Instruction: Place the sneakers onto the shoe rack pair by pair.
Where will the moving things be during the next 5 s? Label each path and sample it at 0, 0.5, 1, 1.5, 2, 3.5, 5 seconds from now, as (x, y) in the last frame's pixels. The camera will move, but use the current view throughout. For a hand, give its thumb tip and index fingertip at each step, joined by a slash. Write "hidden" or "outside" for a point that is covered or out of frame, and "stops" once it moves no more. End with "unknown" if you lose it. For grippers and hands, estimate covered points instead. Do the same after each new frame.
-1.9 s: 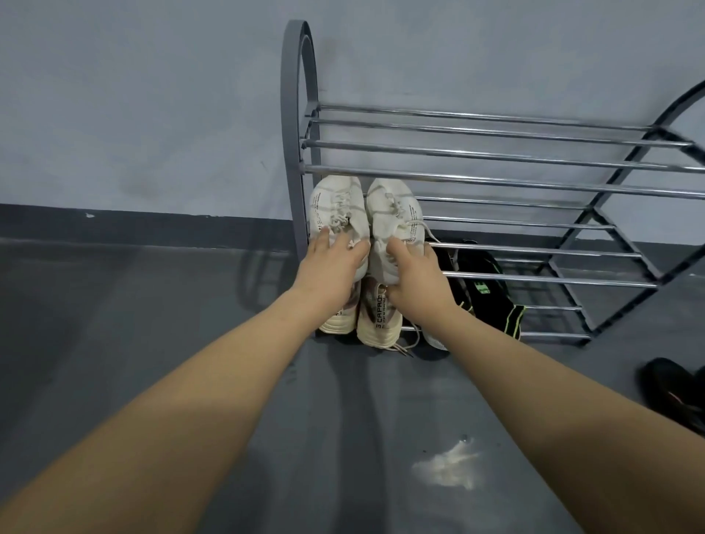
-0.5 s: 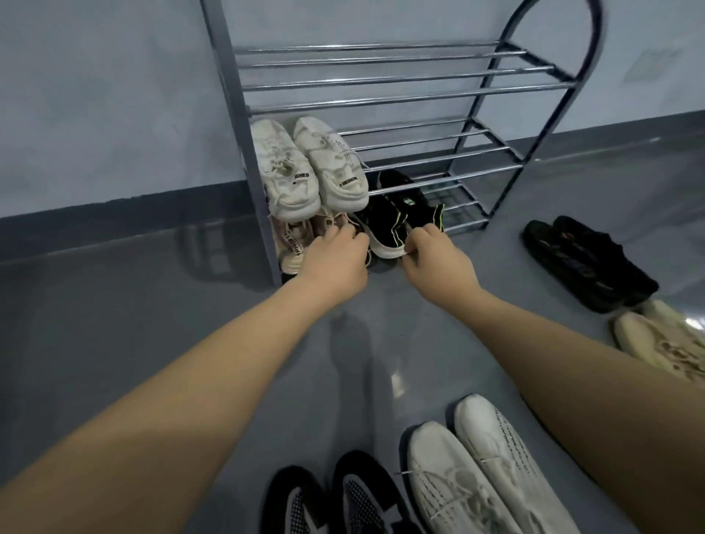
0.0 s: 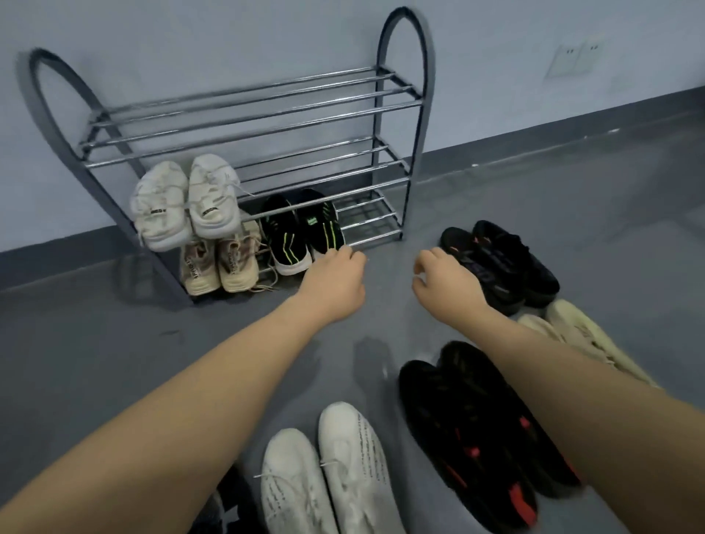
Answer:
black sneaker with red tabs: (463, 446) (463, 446) (462, 439) (466, 438) (459, 435) (419, 370) (261, 152)
black sneaker with red tabs: (512, 416) (512, 416) (499, 406) (487, 397) (484, 390) (459, 352) (322, 155)
left hand: (359, 276)/(357, 261) (469, 307)/(457, 292) (464, 432)/(465, 392) (435, 396)/(444, 399) (412, 411)/(407, 382) (467, 445)/(453, 419) (290, 216)/(293, 182)
right hand: (419, 272)/(419, 266) (501, 313)/(496, 303) (496, 420)/(501, 388) (481, 397)/(480, 385) (473, 390)/(477, 380) (482, 431)/(469, 394) (317, 209)/(327, 182)

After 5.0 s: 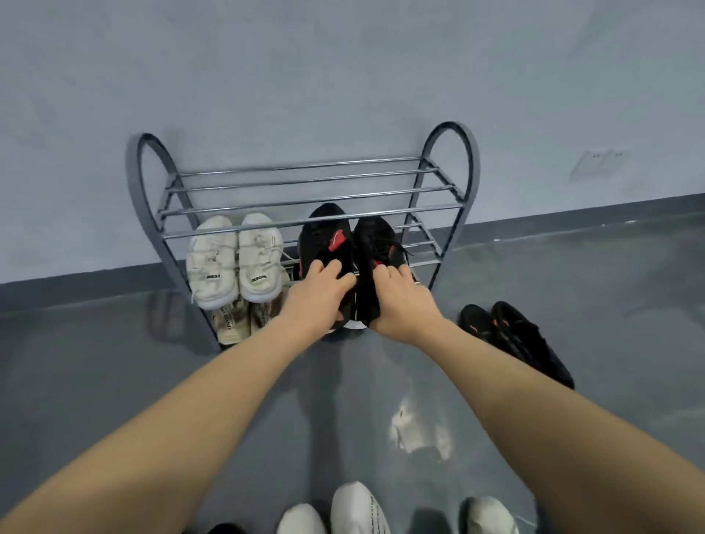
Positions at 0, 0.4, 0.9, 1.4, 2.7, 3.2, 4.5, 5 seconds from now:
black sneaker with red tabs: (326, 255) (306, 245) stops
black sneaker with red tabs: (378, 262) (350, 245) (347, 244) (353, 243) (347, 249) stops
beige sneaker with yellow stripe: hidden hidden hidden hidden hidden hidden (585, 479) (615, 490)
beige sneaker with yellow stripe: (613, 464) (613, 464) (613, 464) (613, 464) (613, 464) (613, 464) (597, 456) (622, 465)
left hand: (341, 311)/(347, 279) (318, 286)/(319, 262) (313, 292)/(316, 261) (325, 281)/(328, 263) (334, 311)/(333, 285) (409, 361)/(405, 337) outside/(618, 523) outside
right hand: (366, 308)/(378, 285) (347, 279)/(348, 256) (340, 302)/(342, 263) (351, 282)/(348, 265) (371, 308)/(367, 289) (457, 362)/(456, 350) (655, 533)/(639, 504) outside/(669, 522)

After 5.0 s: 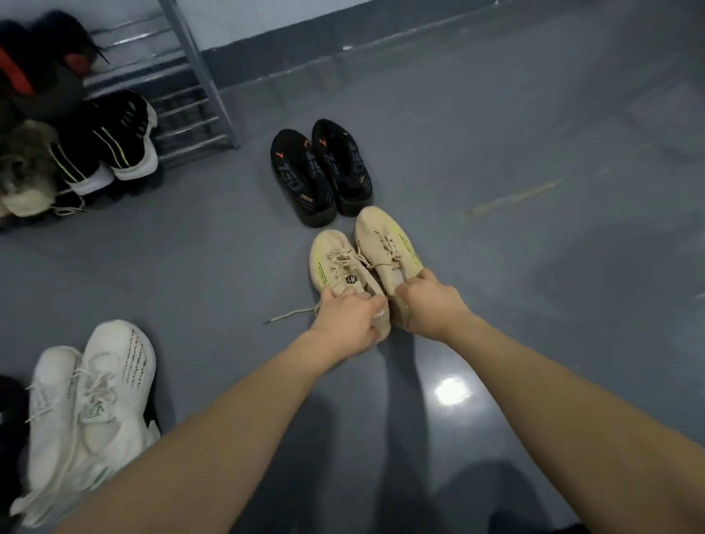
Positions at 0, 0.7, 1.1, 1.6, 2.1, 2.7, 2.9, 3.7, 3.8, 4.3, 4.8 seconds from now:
beige sneaker with yellow stripe: (344, 277) (219, 130) (84, 60) (45, 23) (77, 9) (115, 37) (111, 32) (119, 40) (121, 41) (115, 38) (111, 39)
beige sneaker with yellow stripe: (389, 259) (281, 80) (108, 12) outside outside (150, 26) (149, 21) (159, 27) (159, 27) (165, 34) (161, 37)
left hand: (378, 324)/(373, 309) (261, 192)/(255, 150) (79, 92)/(72, 67) (20, 53)/(21, 39) (73, 48)/(69, 33) (123, 90)/(104, 50) (128, 83)/(107, 50) (123, 74)/(124, 58) (124, 75)/(131, 67) (121, 84)/(117, 49) (117, 67)/(109, 38)
right hand: (394, 311)/(402, 297) (297, 164)/(298, 141) (133, 88)/(131, 62) (77, 45)/(77, 13) (132, 58)/(116, 24) (179, 99)/(163, 69) (177, 95)/(162, 63) (173, 97)/(162, 60) (174, 101)/(162, 63) (170, 92)/(162, 58) (167, 74)/(167, 54)

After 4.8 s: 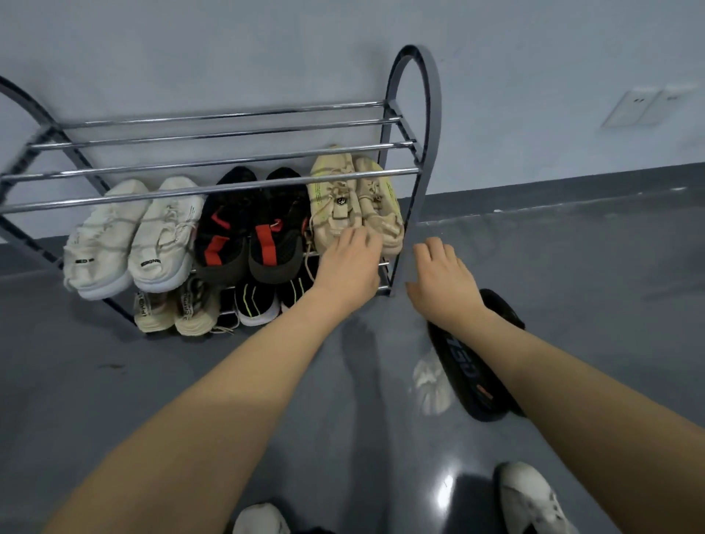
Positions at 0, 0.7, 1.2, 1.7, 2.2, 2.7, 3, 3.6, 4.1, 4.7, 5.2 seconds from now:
black 750 sneaker with orange marks: (465, 369) (459, 349) (453, 347) (450, 354) (421, 380) (380, 357) (386, 348) (293, 244) (251, 96) (315, 131) (317, 159)
black 750 sneaker with orange marks: (504, 319) (522, 355) (534, 356) (538, 364) (515, 390) (461, 376) (469, 355) (448, 191) (355, 18) (378, 110) (379, 140)
left hand: (374, 265)/(373, 237) (479, 379)/(474, 352) (510, 407)/(498, 372) (483, 403)/(488, 384) (459, 457)/(467, 420) (434, 438)/(434, 395) (440, 431)/(447, 378) unknown
right hand: (415, 276)/(418, 256) (515, 381)/(515, 365) (523, 412)/(527, 374) (542, 413)/(536, 388) (525, 436)/(512, 418) (476, 421)/(474, 412) (484, 422)/(483, 402) (582, 349)/(533, 245) (387, 12)/outside (383, 113)/(381, 102) (389, 177)/(379, 129)

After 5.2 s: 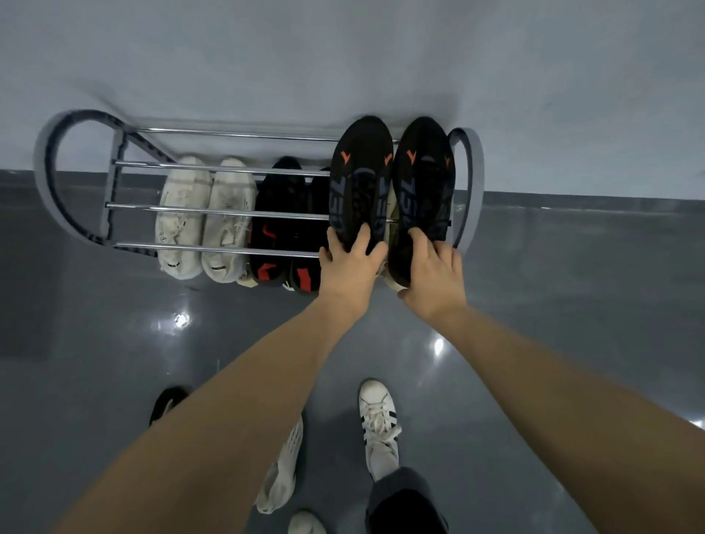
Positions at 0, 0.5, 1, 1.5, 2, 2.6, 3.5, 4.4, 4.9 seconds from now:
black 750 sneaker with orange marks: (360, 190) (363, 190) (364, 191) (384, 194) stops
black 750 sneaker with orange marks: (422, 196) (424, 193) (424, 193) (438, 201) stops
white knit sneaker with dashes: (240, 484) (240, 484) (240, 484) (240, 484) (240, 484) (240, 484) (242, 455) outside outside
white knit sneaker with dashes: (282, 468) (282, 468) (282, 468) (282, 468) (282, 468) (282, 468) (279, 449) (238, 520) outside
left hand: (359, 292)/(378, 246) (376, 273)/(384, 247) (369, 286)/(375, 235) (277, 376)/(278, 310) outside/(147, 532) outside (236, 509)/(250, 489) outside outside
right hand: (404, 289)/(412, 233) (425, 279)/(415, 260) (419, 279)/(406, 242) (353, 378)/(344, 343) outside outside/(216, 533) (263, 501)/(268, 492) outside outside

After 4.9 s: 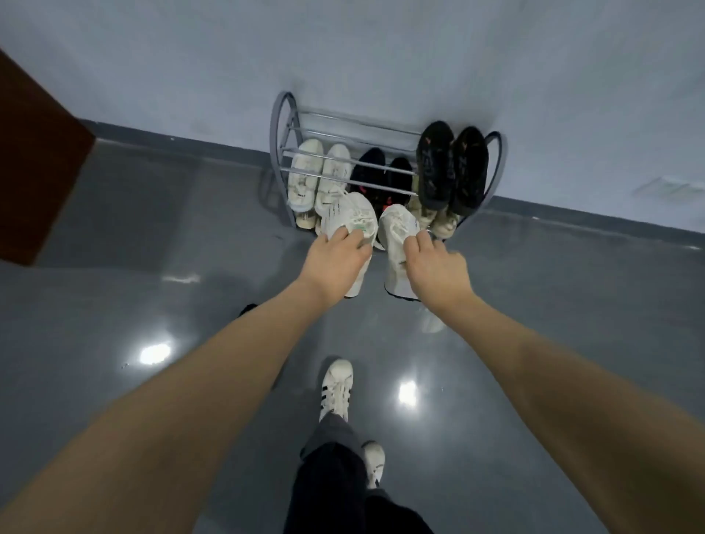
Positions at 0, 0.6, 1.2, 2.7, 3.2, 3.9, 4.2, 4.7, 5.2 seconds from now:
white knit sneaker with dashes: (351, 237) (369, 140) (372, 130) (366, 145) (365, 148) (367, 155) stops
white knit sneaker with dashes: (400, 249) (414, 151) (405, 143) (400, 153) (399, 155) (402, 161) stops
left hand: (336, 267)/(359, 246) (364, 144)/(382, 135) (369, 153)/(379, 146) (360, 178)/(373, 172) (357, 188)/(371, 175) (346, 195)/(353, 178) (325, 219)/(331, 205) (260, 285)/(261, 268) (185, 340)/(190, 327)
right hand: (431, 296)/(421, 273) (432, 154)/(433, 143) (403, 169)/(402, 156) (394, 204)/(398, 183) (390, 205)/(393, 185) (384, 201)/(389, 186) (370, 232)/(370, 219) (311, 290)/(310, 289) (239, 348)/(237, 346)

